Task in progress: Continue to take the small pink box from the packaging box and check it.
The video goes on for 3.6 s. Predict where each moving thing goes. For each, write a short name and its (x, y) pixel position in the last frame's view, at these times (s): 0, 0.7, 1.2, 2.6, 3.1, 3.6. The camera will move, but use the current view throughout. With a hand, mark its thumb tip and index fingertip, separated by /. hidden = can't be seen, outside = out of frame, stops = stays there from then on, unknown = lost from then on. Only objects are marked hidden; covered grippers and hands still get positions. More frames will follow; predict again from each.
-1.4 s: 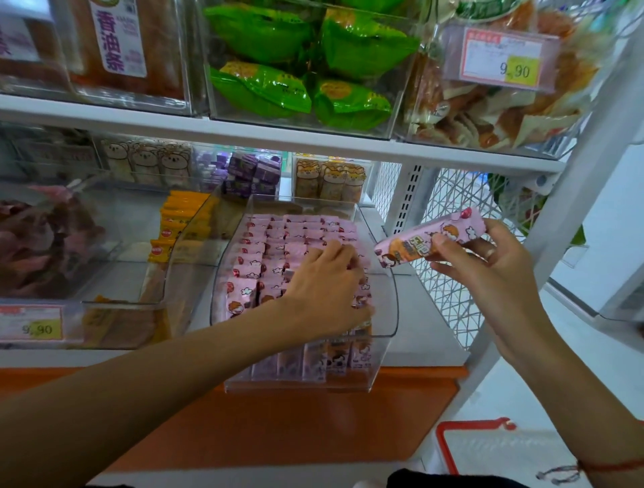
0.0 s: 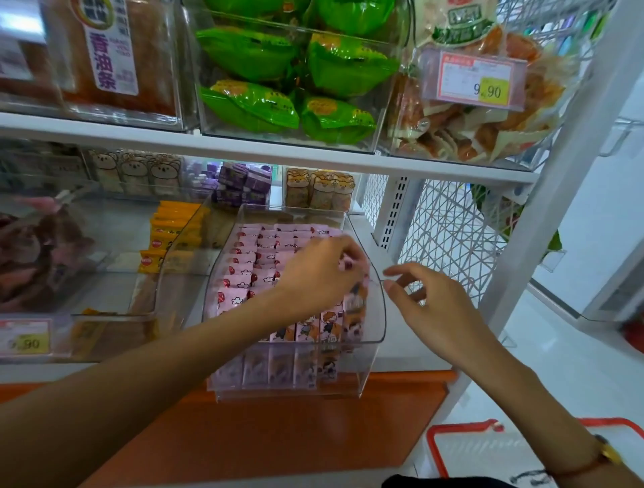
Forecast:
small pink cartoon snack box: (351, 270) (331, 233) (308, 239) (344, 250) (360, 290) (356, 332)
left hand: (366, 263)/(369, 260) (304, 263)/(305, 227) (306, 252)/(323, 226) (326, 271)/(327, 247) (339, 314)/(346, 284) (361, 307)/(353, 279)
right hand: (382, 279)/(377, 269) (297, 244)/(298, 239) (315, 235)/(317, 221) (341, 244)/(335, 222) (353, 288)/(356, 269) (357, 302)/(356, 261)

